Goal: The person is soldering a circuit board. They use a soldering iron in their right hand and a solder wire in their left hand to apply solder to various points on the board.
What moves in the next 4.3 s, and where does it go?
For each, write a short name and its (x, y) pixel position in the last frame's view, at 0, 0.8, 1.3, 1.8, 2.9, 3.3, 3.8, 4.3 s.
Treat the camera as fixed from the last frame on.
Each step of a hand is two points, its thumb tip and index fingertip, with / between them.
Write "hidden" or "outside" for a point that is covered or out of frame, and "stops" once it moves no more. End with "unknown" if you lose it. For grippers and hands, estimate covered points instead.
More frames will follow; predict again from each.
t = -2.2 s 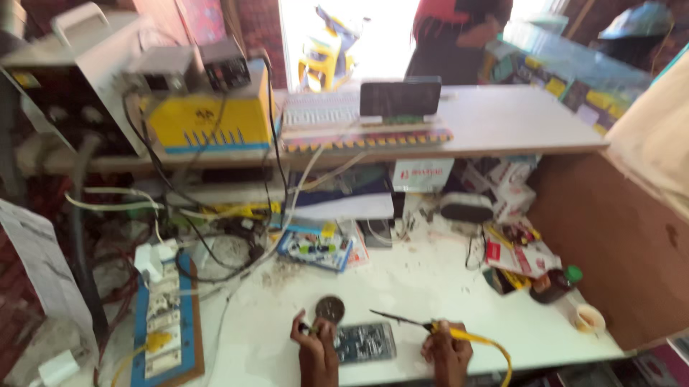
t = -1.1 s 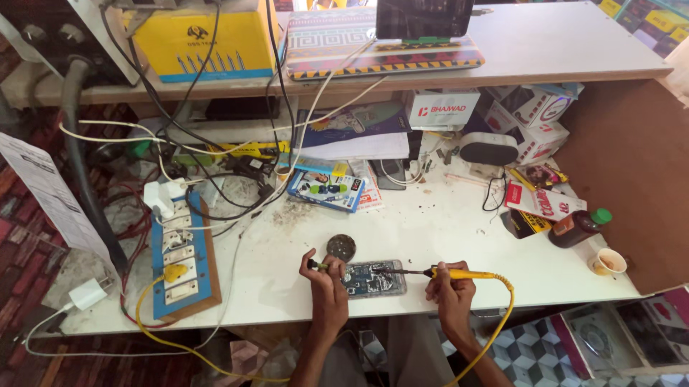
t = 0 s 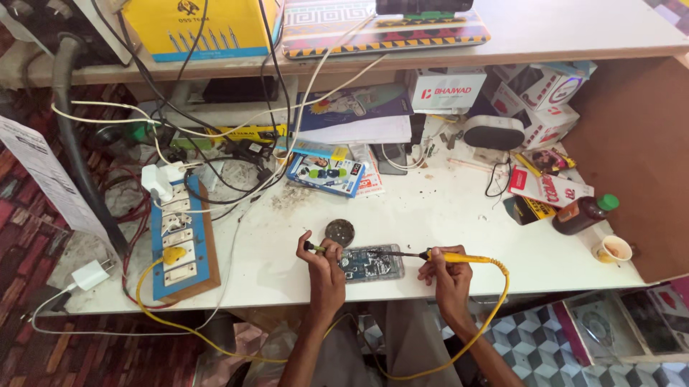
yellow soldering iron: (428, 255) (434, 258) (433, 263) (432, 262) (508, 271) (502, 290) (496, 298) (430, 250)
left hand: (331, 247)/(314, 232) (329, 250)/(311, 241) (331, 252)/(311, 244) (331, 251)/(314, 240) (333, 257)/(318, 246) (336, 255)/(320, 243) (334, 250)/(317, 236) (333, 251)/(317, 236)
right hand: (437, 249)/(437, 254) (442, 254)/(441, 261) (440, 253)/(439, 257) (444, 254)/(443, 259) (541, 286)/(525, 272) (535, 290)/(525, 279) (527, 296)/(511, 287) (449, 245)/(436, 252)

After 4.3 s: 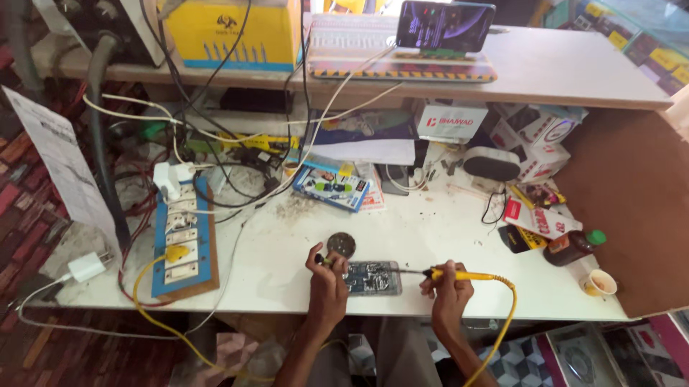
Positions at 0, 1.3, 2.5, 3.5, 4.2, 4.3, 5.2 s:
yellow soldering iron: (433, 273) (430, 277) (463, 286) (450, 278) (433, 277) stops
small black and green screwdriver: (324, 260) (323, 266) (325, 281) (328, 270) (332, 265) (330, 267) (331, 251)
left hand: (339, 266)/(324, 250) (340, 264)/(322, 250) (339, 266)/(320, 254) (343, 271)/(331, 261) (347, 269)/(334, 252) (345, 266)/(332, 250) (343, 253)/(331, 239)
right hand: (452, 269)/(438, 276) (448, 277)/(441, 273) (476, 296)/(473, 277) (466, 272)/(454, 283) (449, 269)/(443, 281) (448, 267)/(441, 278) (439, 272)/(437, 284)

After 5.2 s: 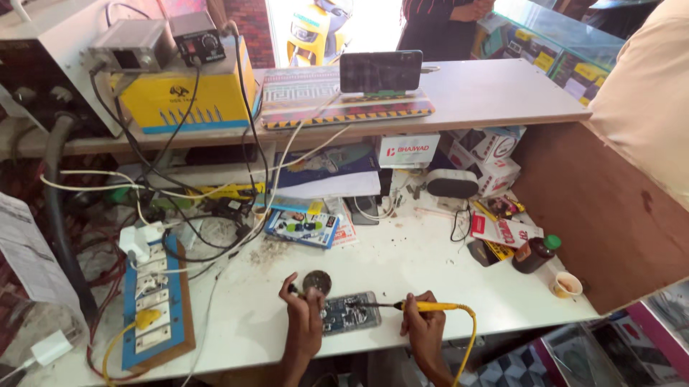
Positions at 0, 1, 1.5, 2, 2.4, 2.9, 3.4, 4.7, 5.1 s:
yellow soldering iron: (404, 306) (397, 298) (402, 303) (399, 303) (396, 301) (400, 299) (411, 290) (395, 300) (394, 300)
right hand: (409, 297)/(409, 309) (406, 293)/(408, 301) (410, 291)/(411, 302) (408, 295)/(410, 305) (404, 296)/(406, 305) (406, 290)/(408, 301) (420, 285)/(417, 293) (403, 294)/(401, 300) (403, 297)/(403, 301)

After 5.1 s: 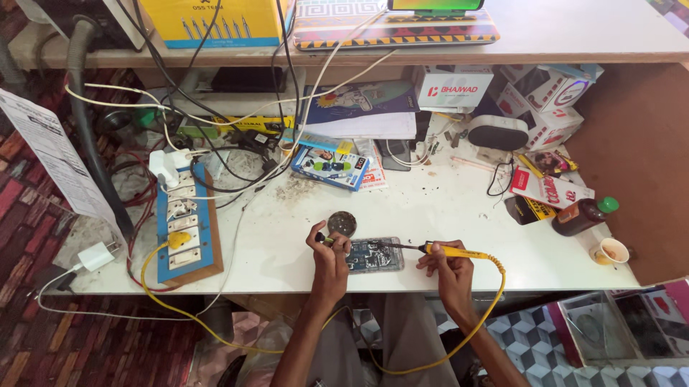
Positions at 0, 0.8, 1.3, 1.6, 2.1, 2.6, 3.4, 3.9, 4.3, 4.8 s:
yellow soldering iron: (427, 248) (435, 250) (434, 252) (436, 251) (432, 255) (434, 250) (434, 257) (438, 253) stops
left hand: (340, 239)/(328, 223) (340, 236)/(329, 223) (341, 238)/(331, 224) (342, 239)/(332, 224) (343, 240)/(333, 226) (334, 238)/(339, 230) (349, 297)/(346, 301) (296, 308)/(292, 316) (277, 312)/(271, 322) (278, 326)/(273, 338)

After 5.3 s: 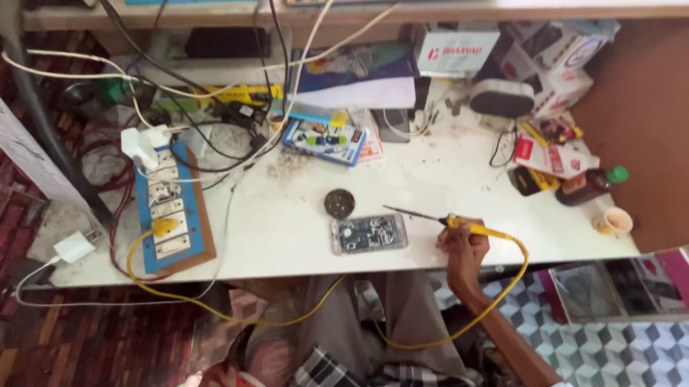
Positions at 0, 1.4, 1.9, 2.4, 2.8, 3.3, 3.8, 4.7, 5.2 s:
yellow soldering iron: (448, 221) (444, 228) (439, 227) stops
small black and green screwdriver: hidden (340, 217) (335, 218) (332, 218) (332, 219) (328, 218) stops
left hand: (307, 338)/(304, 350) (346, 211)/(350, 204) (341, 216)/(349, 200) (336, 215)/(345, 199) (336, 216)/(344, 200) (332, 213)/(341, 198) stops
right hand: (465, 228)/(453, 232) (462, 220)/(455, 229) (454, 220)/(449, 228) stops

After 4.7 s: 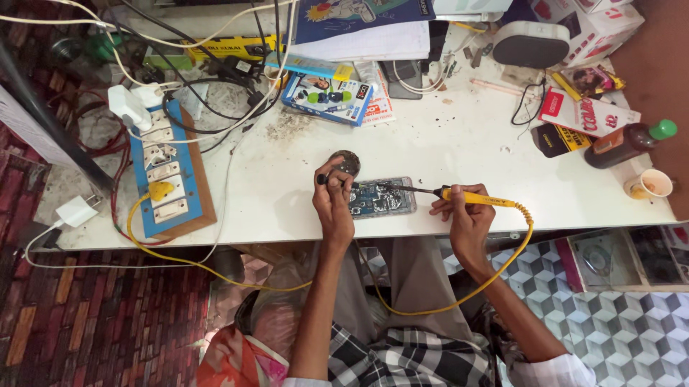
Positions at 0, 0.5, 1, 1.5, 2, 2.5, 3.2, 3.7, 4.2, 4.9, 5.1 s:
right hand: (456, 185)/(454, 193) (460, 186)/(459, 195) (454, 188)/(452, 194) (469, 189)/(467, 198) (464, 188)/(463, 197) (461, 186)/(459, 196) (464, 185)/(459, 197) (465, 184)/(461, 196) (459, 186)/(456, 197) (460, 185)/(457, 194) (468, 185)/(464, 196)

